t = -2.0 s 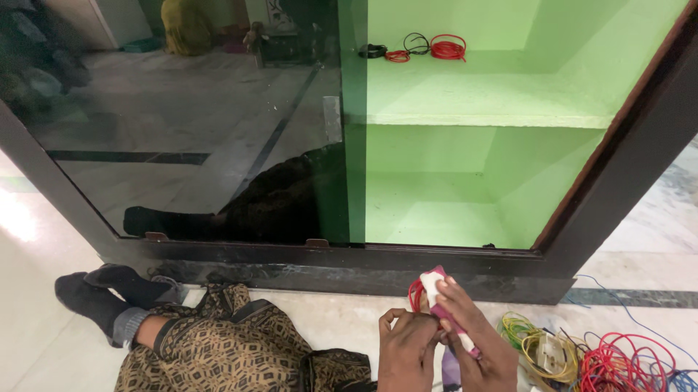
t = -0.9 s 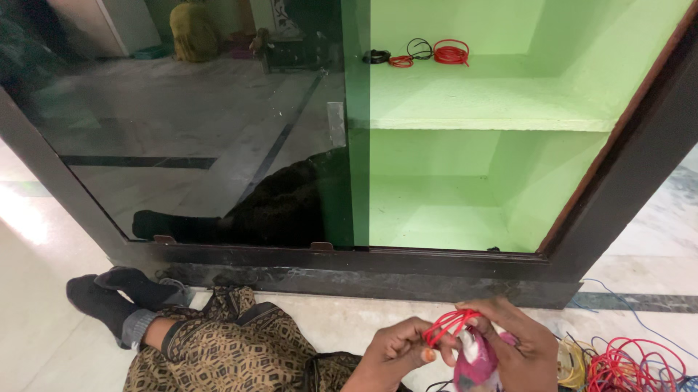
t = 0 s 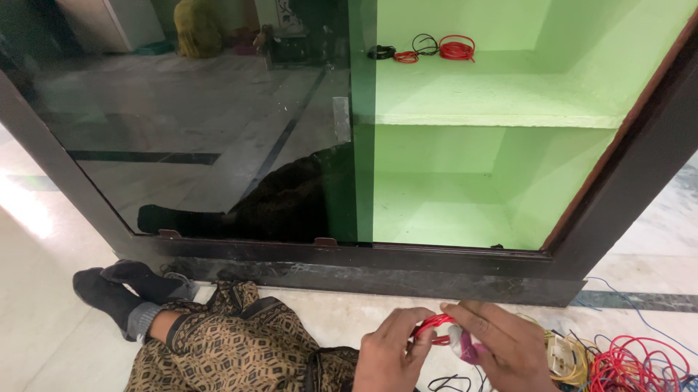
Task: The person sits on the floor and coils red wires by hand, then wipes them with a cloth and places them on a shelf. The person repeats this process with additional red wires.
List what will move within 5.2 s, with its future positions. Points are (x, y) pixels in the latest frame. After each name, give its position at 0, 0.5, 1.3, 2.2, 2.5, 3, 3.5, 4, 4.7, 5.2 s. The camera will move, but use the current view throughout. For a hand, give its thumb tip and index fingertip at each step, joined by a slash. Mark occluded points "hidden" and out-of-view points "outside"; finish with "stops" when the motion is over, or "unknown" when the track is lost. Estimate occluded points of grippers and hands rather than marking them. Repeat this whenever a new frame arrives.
red wire coil: (435, 329) (435, 337) (434, 341) (432, 301) (436, 301) (419, 309) (425, 307) (426, 306) (438, 328) (434, 333)
pink, purple and white cloth: (464, 345) (458, 351) (461, 369) (455, 315) (448, 325) (450, 306) (468, 300) (432, 331) (444, 324) (450, 339)
left hand: (428, 330)/(426, 312) (431, 338)/(435, 332) (432, 352)/(436, 345) (429, 336)/(435, 322) (433, 345)/(435, 333) (430, 338)/(436, 334) (418, 322)/(429, 327) (426, 328)/(438, 331) (435, 350)/(454, 337) (435, 353)/(447, 355)
right hand: (474, 340)/(451, 306) (469, 345)/(445, 313) (458, 344)/(441, 330) (405, 353)/(405, 344) (439, 347)/(418, 328) (459, 334)/(437, 315) (492, 259)/(482, 245) (443, 300)/(424, 278) (457, 313)/(439, 299) (455, 326)/(432, 307)

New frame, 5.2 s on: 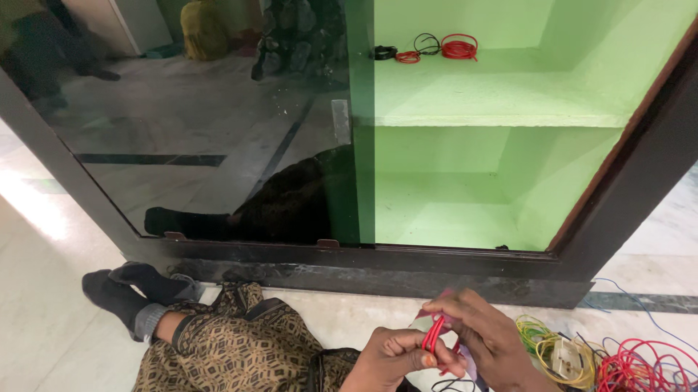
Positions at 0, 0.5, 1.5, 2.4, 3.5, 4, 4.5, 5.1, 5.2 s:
red wire coil: (434, 334) (410, 298) (425, 288) (418, 324) (423, 318) (412, 327) (400, 319) (413, 318) (420, 316)
pink, purple and white cloth: (450, 340) (445, 323) (439, 357) (445, 345) (449, 352) (445, 361) (445, 352) (431, 356) (433, 354)
left hand: (435, 354)/(448, 356) (393, 329)/(397, 332) (416, 315)/(416, 309) (407, 312)/(407, 332) (401, 312)/(410, 321) (411, 319)/(409, 320) (395, 310)/(391, 315) (403, 316)/(405, 312) (407, 319)/(407, 312)
right hand: (456, 327)/(432, 308) (470, 296)/(456, 275) (440, 312)/(434, 305) (438, 321)/(428, 308) (438, 321)/(428, 302) (437, 325)/(427, 309) (449, 319)/(442, 312) (428, 327)/(415, 322) (422, 323)/(426, 303)

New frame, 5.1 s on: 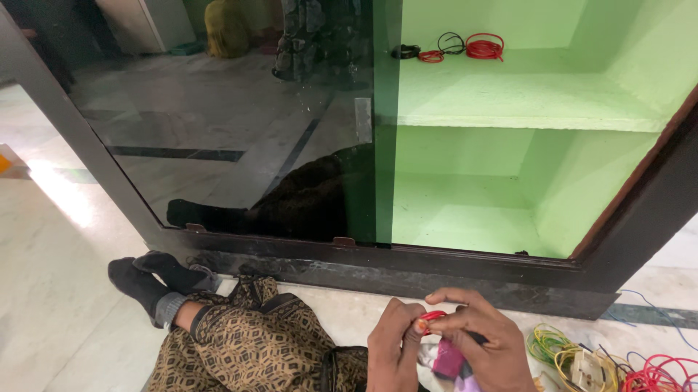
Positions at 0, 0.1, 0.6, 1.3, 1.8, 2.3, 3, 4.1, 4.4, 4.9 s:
red wire coil: (432, 320) (439, 319) (436, 322) (429, 333) (422, 333) (415, 332) (412, 335) (406, 328) (405, 322) (420, 335)
pink, purple and white cloth: (449, 360) (451, 358) (443, 366) (440, 377) (448, 370) (445, 373) (447, 374) (446, 374) (442, 371) (471, 363)
left hand: (421, 317)/(424, 314) (425, 321)/(426, 314) (421, 320)/(410, 315) (415, 319)/(412, 312) (414, 324)/(410, 316) (420, 325)/(415, 317) (408, 319)/(408, 315) (411, 317)/(408, 309) (398, 308)/(396, 302) (405, 316)/(408, 313)
right hand: (447, 331)/(433, 325) (440, 326)/(446, 306) (448, 322)/(452, 309) (448, 324)/(430, 317) (445, 322)/(443, 303) (440, 318)/(433, 315) (447, 327)/(439, 327) (432, 332)/(430, 317) (429, 326)/(434, 306) (449, 318)/(436, 326)

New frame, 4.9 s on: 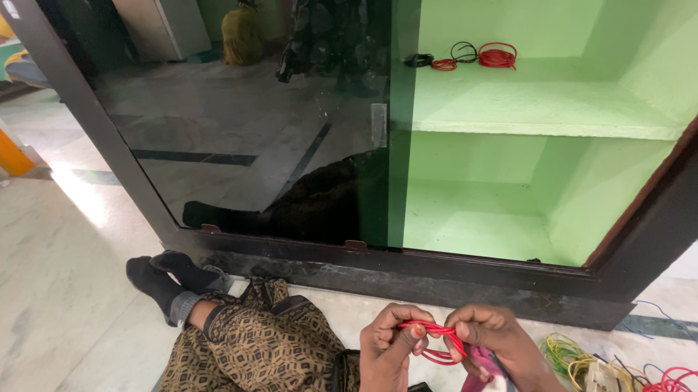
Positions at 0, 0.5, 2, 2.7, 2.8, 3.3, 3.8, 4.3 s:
red wire coil: (433, 340) (427, 323) (446, 330) (447, 320) (449, 321) (444, 309) (448, 309) (431, 300)
pink, purple and white cloth: (483, 370) (449, 361) (484, 371) (499, 341) (502, 312) (470, 307) (426, 382) (418, 385)
left hand: (418, 320)/(421, 318) (416, 309)/(415, 304) (427, 333)/(437, 321) (427, 315)/(432, 313) (427, 315)/(434, 316) (439, 323)/(444, 312) (432, 325)/(439, 315) (415, 309)/(424, 303)
right hand: (462, 324)/(449, 332) (446, 323)/(450, 297) (463, 326)/(451, 314) (511, 280)/(513, 273) (527, 275)/(535, 274) (460, 332)/(459, 300) (467, 320)/(466, 294) outside/(409, 379)

